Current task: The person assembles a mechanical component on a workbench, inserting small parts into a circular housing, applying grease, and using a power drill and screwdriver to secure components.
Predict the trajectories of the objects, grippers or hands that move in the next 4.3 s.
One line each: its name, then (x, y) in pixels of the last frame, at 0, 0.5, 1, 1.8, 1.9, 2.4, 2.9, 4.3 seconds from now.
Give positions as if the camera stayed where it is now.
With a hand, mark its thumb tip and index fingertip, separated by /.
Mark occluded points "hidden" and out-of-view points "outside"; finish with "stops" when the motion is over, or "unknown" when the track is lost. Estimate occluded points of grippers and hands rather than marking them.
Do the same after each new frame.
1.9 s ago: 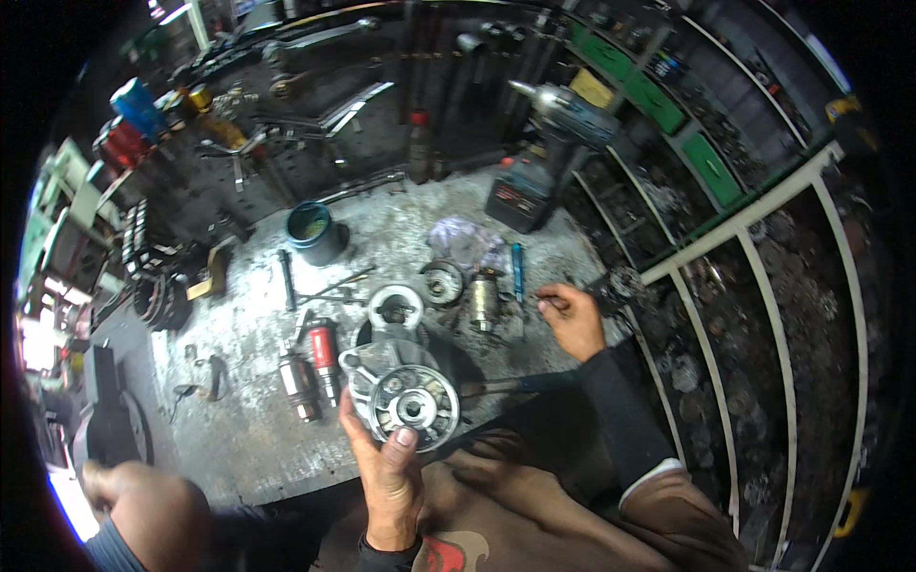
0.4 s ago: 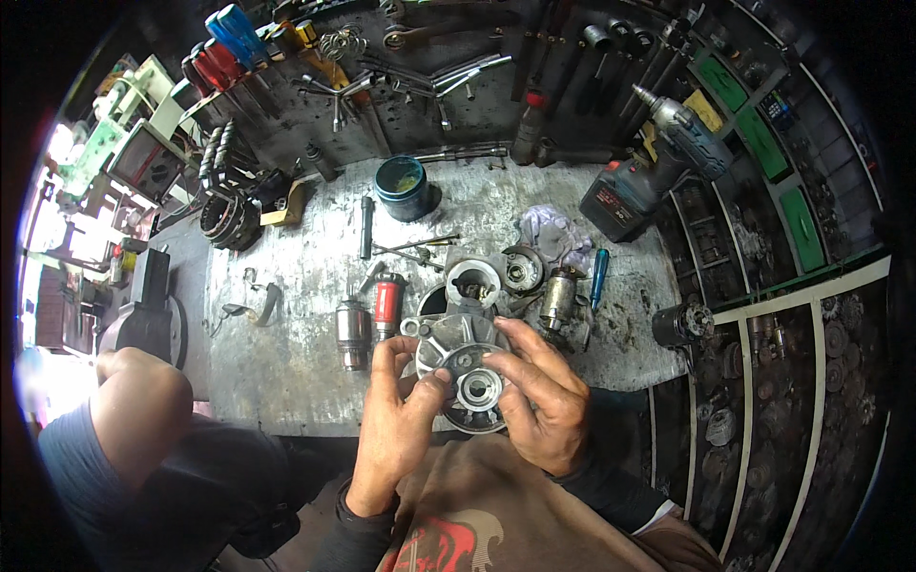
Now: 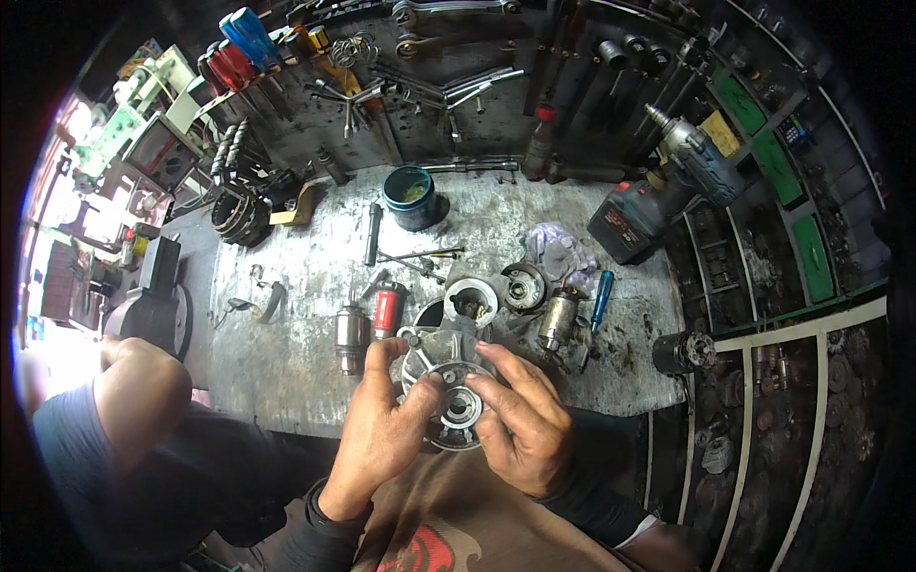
aluminium starter motor housing: (452, 375) (449, 376) (442, 380) (444, 382) (442, 380) (463, 377) (458, 320) (458, 320)
small metal retainer plate: (451, 378) (444, 383) (432, 385) (430, 387) (428, 385) hidden hidden hidden
left hand: (432, 380)/(406, 348) (432, 388)/(406, 342) (421, 393)/(396, 347) (412, 383)/(400, 349) (412, 386)/(400, 346) (451, 377)/(424, 323) (408, 310)/(399, 263) (337, 376)/(333, 367)
right hand: (490, 407)/(476, 378) (481, 410)/(470, 381) (472, 415)/(460, 384) (472, 421)/(451, 382) (473, 422)/(451, 387) (518, 279)/(509, 263) (548, 269)/(536, 260) (455, 203)/(448, 205)

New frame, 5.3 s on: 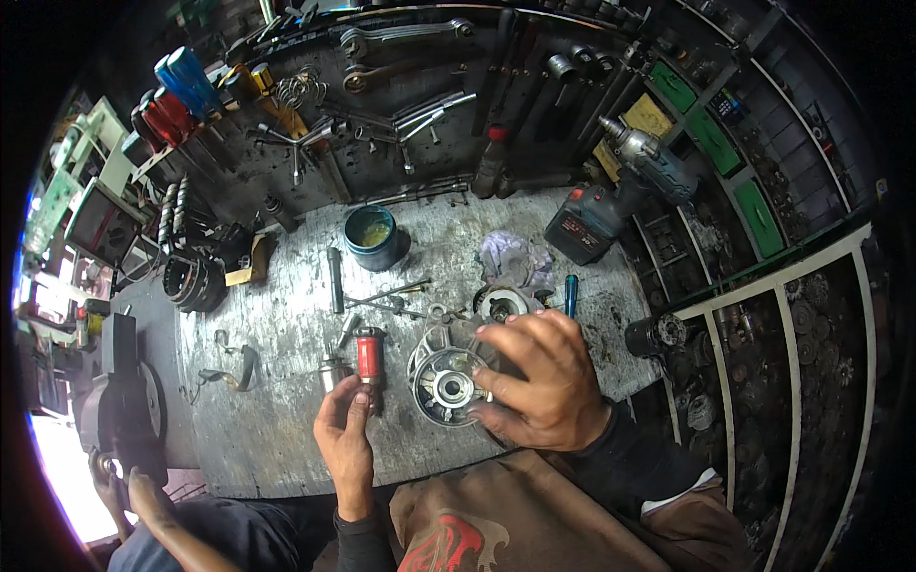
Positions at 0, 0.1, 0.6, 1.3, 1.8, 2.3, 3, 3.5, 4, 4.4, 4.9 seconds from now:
aluminium starter motor housing: (452, 372) (452, 372) (452, 372) (452, 372) (452, 372) (452, 372) (452, 372) (452, 372) (468, 364) (470, 363) (450, 376)
greasy cloth rag: (515, 263) (515, 263) (515, 263) (515, 263) (498, 271) (516, 257) (516, 257) (516, 257) (516, 257) (516, 257) (527, 246)
small metal retainer plate: hidden hidden hidden hidden hidden (451, 370) (446, 350) (447, 349) (467, 356) (454, 363) (454, 363)
left hand: (361, 393)/(357, 379) (357, 396)/(351, 382) (386, 319)/(374, 310) (396, 315)/(381, 316) (374, 333)/(367, 326) (453, 377)/(438, 365) (432, 363)/(425, 343) (442, 371)/(433, 338) (445, 372)/(437, 337) (440, 369)/(433, 335) (368, 294)/(370, 280)
right hand: (483, 408)/(483, 369) (510, 370)/(502, 341) (444, 244)/(400, 220) (416, 257)/(395, 241) (504, 262)/(509, 253) (470, 394)/(454, 347) (481, 379)/(470, 349) (483, 370)/(467, 348) (517, 385)/(494, 373) (545, 336)/(521, 322) (528, 236)/(528, 230)

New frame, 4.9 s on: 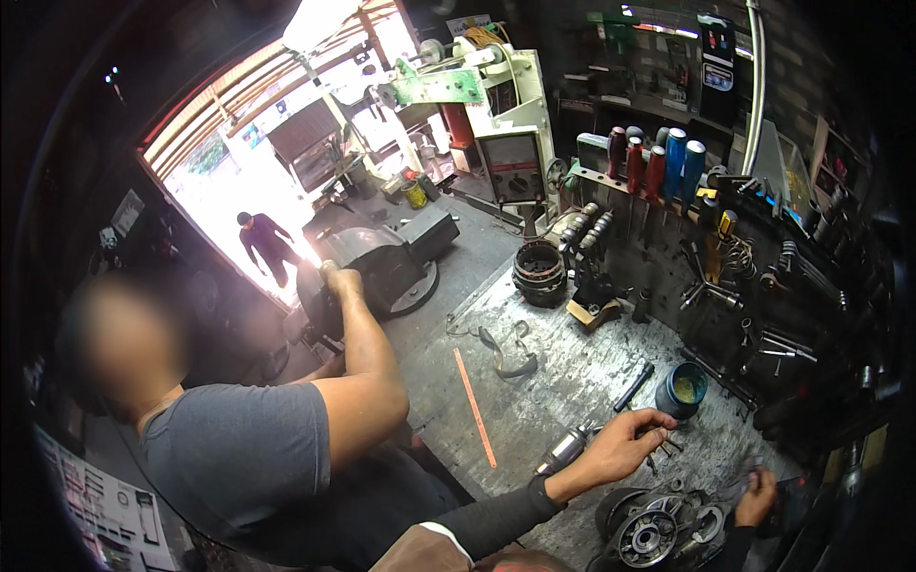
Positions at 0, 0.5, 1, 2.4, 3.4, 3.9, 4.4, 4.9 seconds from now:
greasy cloth rag: (744, 483) (769, 376) (625, 378) hidden hidden hidden hidden hidden
left hand: (667, 432)/(672, 422) (763, 369)/(759, 356) (632, 370)/(638, 375) (640, 452)/(641, 449) (650, 509)/(657, 511) (644, 508)/(655, 508) stops
right hand: (752, 477)/(756, 472) (771, 422)/(786, 381) (711, 443)/(707, 414) (662, 557)/(672, 545) (661, 550)/(673, 542) (661, 549)/(672, 534) (664, 549)/(670, 543) (660, 548)/(672, 533)

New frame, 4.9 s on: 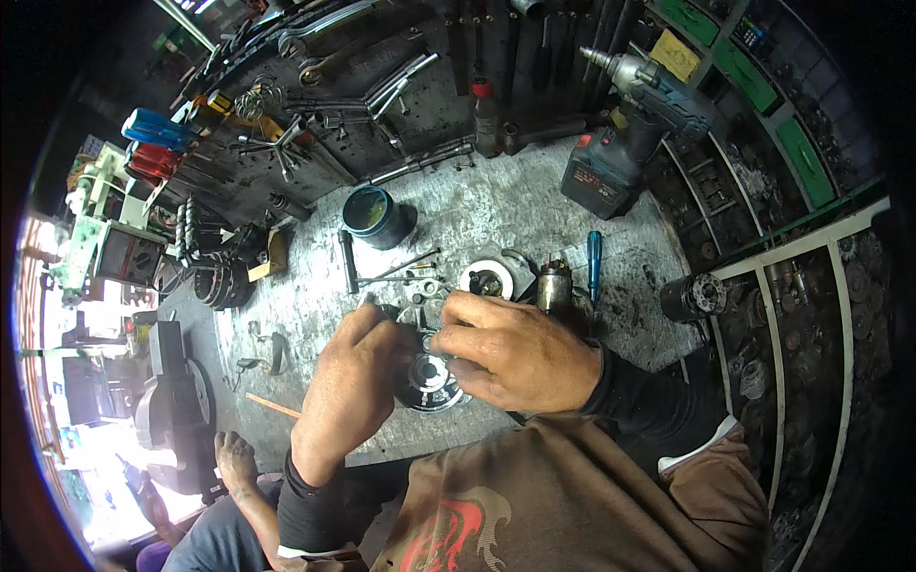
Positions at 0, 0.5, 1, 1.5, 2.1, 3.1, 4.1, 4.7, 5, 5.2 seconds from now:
left hand: (395, 361)/(405, 349) (393, 359)/(405, 347) (394, 366)/(408, 346) (410, 362)/(410, 345) (418, 365)/(414, 342) (426, 374)/(428, 355) (437, 372)/(438, 356) stops
right hand: (457, 370)/(445, 348) (459, 368)/(442, 347) (452, 370)/(449, 349) (458, 364)/(457, 348) (496, 346)/(479, 321) (587, 471)/(590, 473) (568, 364)/(568, 354) (570, 364)/(569, 352) (589, 351)/(587, 340) (617, 278)/(622, 264)

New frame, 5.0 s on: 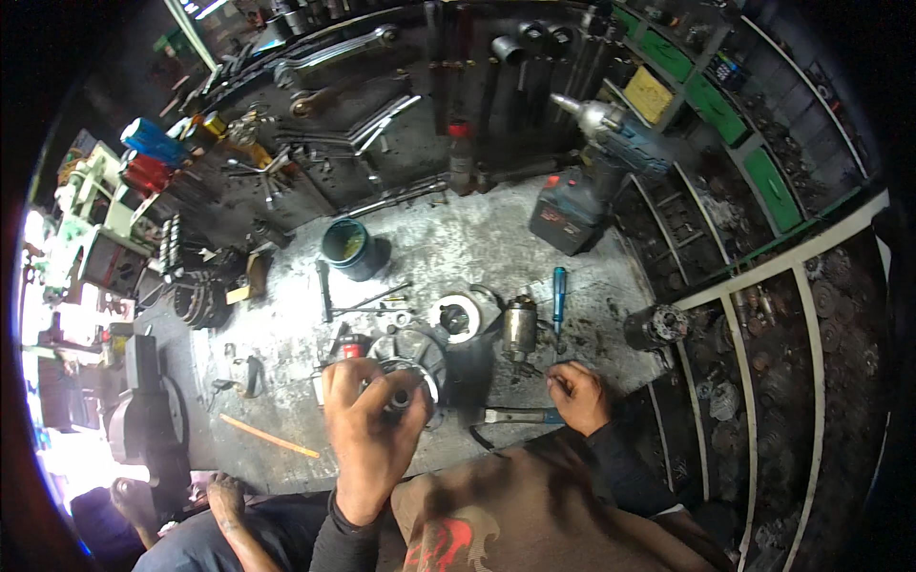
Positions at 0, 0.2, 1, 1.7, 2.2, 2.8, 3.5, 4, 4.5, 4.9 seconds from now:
aluminium starter motor housing: (415, 360) (415, 360) (415, 360) (428, 384) (408, 369) stops
blue-handled screwdriver: (558, 302) (558, 302) (599, 309) (321, 452) (337, 394) (329, 386) (335, 355) (330, 368) (326, 351) (317, 368)
left hand: (411, 397)/(408, 382) (408, 396)/(407, 382) (402, 404)/(398, 370) (400, 418)/(420, 369) (447, 385)/(422, 329) (454, 337)/(441, 293) (456, 343)/(438, 268) (451, 346)/(432, 282) (430, 324)/(395, 270) (426, 330)/(385, 274)
right hand: (554, 380)/(552, 370) (582, 310)/(586, 297) (692, 204)/(578, 248) (376, 278)/(359, 354) (335, 389)/(336, 294) (308, 440)/(319, 344) (303, 416)/(340, 334) (364, 372)/(342, 312) (329, 377)/(378, 299) (314, 397)/(382, 303)

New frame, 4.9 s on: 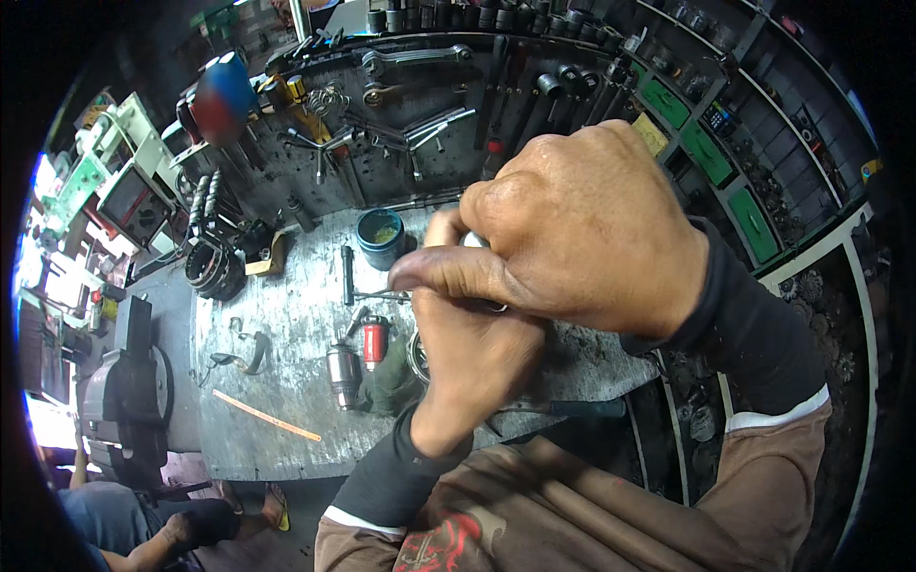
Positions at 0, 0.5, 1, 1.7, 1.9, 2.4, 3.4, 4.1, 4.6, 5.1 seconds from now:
blue-handled screwdriver: (474, 242) hidden hidden hidden (541, 369) (455, 222) (377, 231) (409, 235) (411, 249) (413, 261)
left hand: (512, 264)/(493, 212) (483, 338)/(479, 288) (462, 346)/(474, 333) (486, 364)/(476, 337) (465, 369)/(476, 344) (419, 328)/(424, 325) (428, 323)/(433, 307) (453, 322)/(430, 262) (472, 258)/(452, 212) (468, 265)/(461, 227)
right hand: (445, 281)/(504, 221) (475, 292)/(455, 267) (471, 300)/(460, 317) (491, 300)/(480, 337) (519, 296)/(491, 336) (400, 227)/(415, 276) (394, 212)/(408, 269) (361, 270)/(428, 231) (414, 244)/(454, 216) (375, 295)/(409, 251)

